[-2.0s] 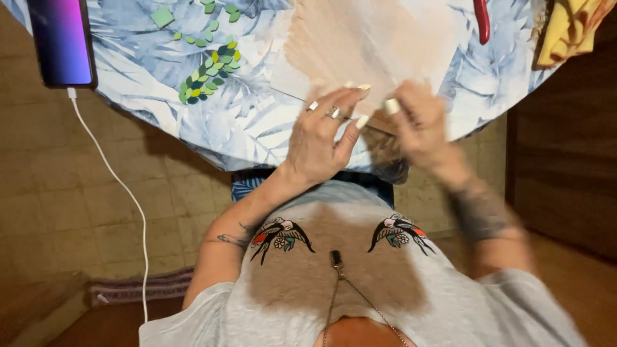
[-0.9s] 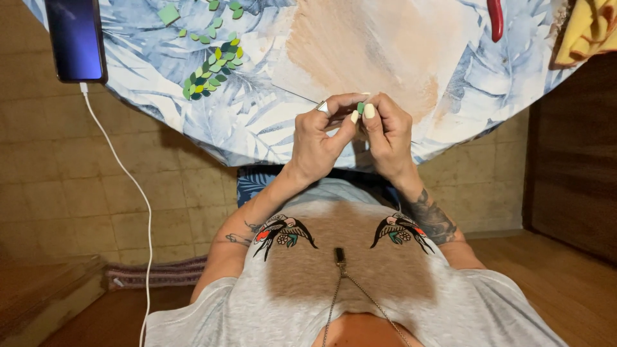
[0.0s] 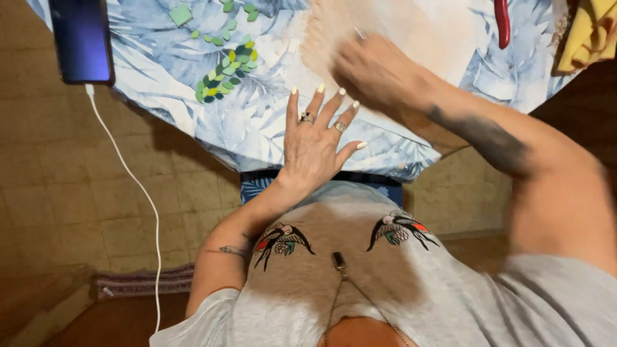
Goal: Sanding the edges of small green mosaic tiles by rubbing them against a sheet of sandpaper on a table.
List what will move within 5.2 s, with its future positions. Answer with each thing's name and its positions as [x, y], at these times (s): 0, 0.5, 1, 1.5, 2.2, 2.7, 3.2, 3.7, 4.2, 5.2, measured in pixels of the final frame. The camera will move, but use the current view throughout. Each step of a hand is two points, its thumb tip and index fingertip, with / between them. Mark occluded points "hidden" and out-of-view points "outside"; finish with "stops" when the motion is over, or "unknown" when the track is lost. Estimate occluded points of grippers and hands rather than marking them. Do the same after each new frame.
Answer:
light green leaf-shaped tile: [394, 114] [401, 113] [401, 110] [395, 111] [404, 104] [409, 100] [378, 104] [376, 109] [378, 111] [389, 108]
left hand: [361, 143]/[355, 106] [386, 124]/[399, 95] [392, 114]/[407, 95] [393, 113]/[397, 102] [360, 149]/[360, 113] [381, 127]/[388, 94] [375, 110]/[381, 95] [374, 113]/[379, 100] [373, 118]/[378, 100] [359, 145]/[355, 114]
right hand: [337, 78]/[350, 75] [409, 113]/[402, 119] [405, 105]/[398, 119] [397, 106]/[391, 117] [326, 34]/[339, 39] [416, 96]/[412, 103] [384, 98]/[377, 113] [382, 100]/[381, 120] [387, 104]/[380, 124] [332, 35]/[340, 42]

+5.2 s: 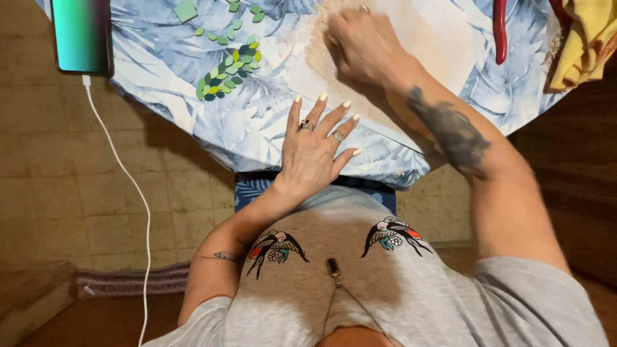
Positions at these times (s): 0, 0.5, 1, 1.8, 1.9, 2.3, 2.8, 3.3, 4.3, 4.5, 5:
light green leaf-shaped tile: [388, 114] [394, 113] [372, 109] [372, 111] [372, 112] [316, 102] [253, 92] [201, 83] stops
left hand: [358, 149]/[356, 119] [379, 135]/[382, 101] [369, 113]/[379, 97] [370, 117]/[378, 101] [370, 118]/[378, 103] [348, 125]/[349, 100] [316, 146]/[319, 137] [309, 137]/[310, 133] [299, 123]/[295, 130] [306, 125]/[307, 124] [299, 113]/[303, 110]
right hand: [337, 39]/[345, 47] [399, 110]/[397, 117] [386, 104]/[373, 119] [388, 111]/[370, 120] [388, 111]/[371, 122] [362, 94]/[361, 102] [256, 77]/[260, 71] [184, 70]/[176, 70] [198, 64]/[172, 69] outside outside

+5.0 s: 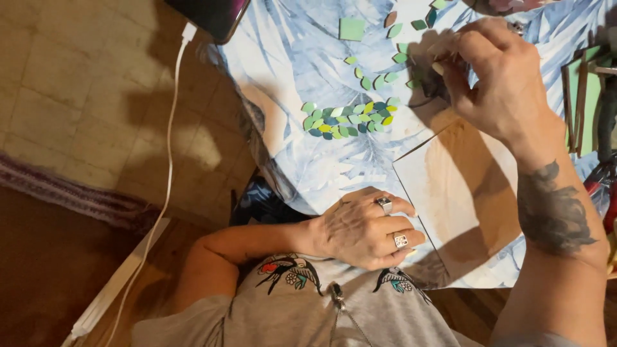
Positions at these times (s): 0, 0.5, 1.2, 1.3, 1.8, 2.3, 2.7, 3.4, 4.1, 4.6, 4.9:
dark teal leaf-shaped tile: [431, 17] [431, 17] [431, 17] [431, 17] [431, 17] hidden hidden [476, 227] [479, 234] [475, 245] [472, 242]
left hand: [414, 243]/[415, 238] [412, 239]/[411, 234] [409, 243]/[411, 239] [409, 243]/[412, 239] [413, 243]/[415, 239] [407, 249]/[413, 245] [415, 250]/[428, 247] [472, 250]/[498, 242] [484, 258]/[502, 252] [475, 264]/[496, 259] [459, 271]/[477, 263]
right hand: [450, 63]/[448, 50] [414, 72]/[409, 59] [473, 56]/[461, 43] [482, 60]/[468, 47] [473, 42]/[469, 33] [443, 27]/[436, 26] [463, 66]/[466, 75] [494, 238]/[489, 238] [504, 245]/[485, 245] [487, 256]/[472, 263] [489, 256]/[476, 257]

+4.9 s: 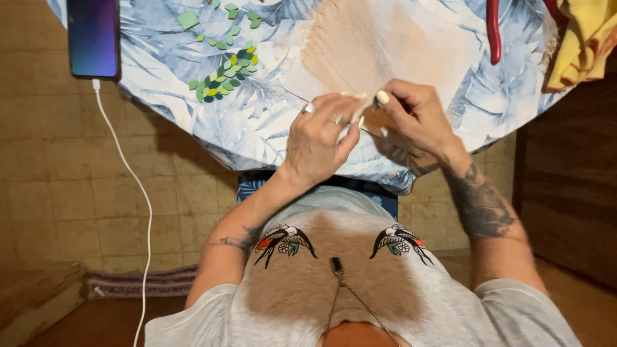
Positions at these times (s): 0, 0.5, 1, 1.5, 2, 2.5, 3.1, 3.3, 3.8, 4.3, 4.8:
dark teal leaf-shaped tile: [376, 101] hidden hidden hidden hidden hidden hidden hidden hidden [399, 113] hidden
left hand: [358, 124]/[362, 106] [365, 163]/[360, 121] [367, 168]/[361, 122] [367, 170]/[361, 122] [368, 174]/[358, 123] [367, 174]/[358, 123] [365, 173]/[359, 123] [366, 172]/[359, 123] [368, 166]/[359, 122] [366, 164]/[365, 125] [366, 167]/[365, 124]
right hand: [379, 97]/[379, 108] [360, 86]/[368, 92] [398, 123]/[409, 128] [346, 66]/[357, 77] [329, 26]/[339, 30] [374, 109]/[381, 112] [400, 136]/[409, 136] [337, 63]/[346, 65] [432, 104]/[437, 103] [409, 111]/[412, 120] [338, 37]/[342, 42]

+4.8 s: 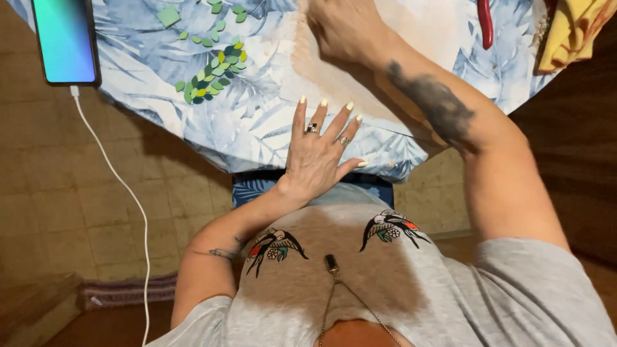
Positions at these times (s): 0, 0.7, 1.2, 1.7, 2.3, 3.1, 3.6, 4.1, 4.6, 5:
left hand: [363, 162]/[359, 119] [364, 170]/[356, 121] [364, 173]/[357, 120] [364, 176]/[356, 121] [362, 176]/[356, 121] [383, 118]/[387, 98] [375, 129]/[372, 107] [358, 158]/[352, 117] [359, 163]/[351, 116] [358, 164]/[351, 118]
right hand: [325, 29]/[330, 34] [317, 27]/[324, 30] [382, 108]/[387, 113] [385, 110]/[393, 109] [350, 88]/[361, 88] [386, 100]/[389, 118] [395, 110]/[402, 113] [317, 34]/[327, 37] [388, 113]/[393, 116] [326, 61]/[338, 69]

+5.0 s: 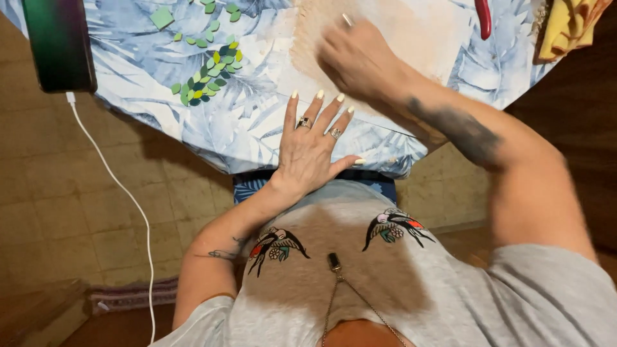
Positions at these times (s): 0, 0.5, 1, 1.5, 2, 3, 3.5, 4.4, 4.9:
left hand: [358, 158]/[349, 112] [361, 158]/[349, 111] [361, 160]/[350, 112] [359, 159]/[349, 112] [359, 162]/[347, 111] [359, 166]/[347, 112] [360, 166]/[346, 113] [368, 114]/[381, 95] [372, 113]/[374, 102]
right hand: [322, 55]/[335, 62] [309, 45]/[320, 48] [421, 102]/[422, 101] [406, 109]/[412, 108] [315, 41]/[323, 45] [393, 123]/[398, 116] [366, 93]/[371, 90] [385, 99]/[376, 109] [378, 101]/[373, 116]

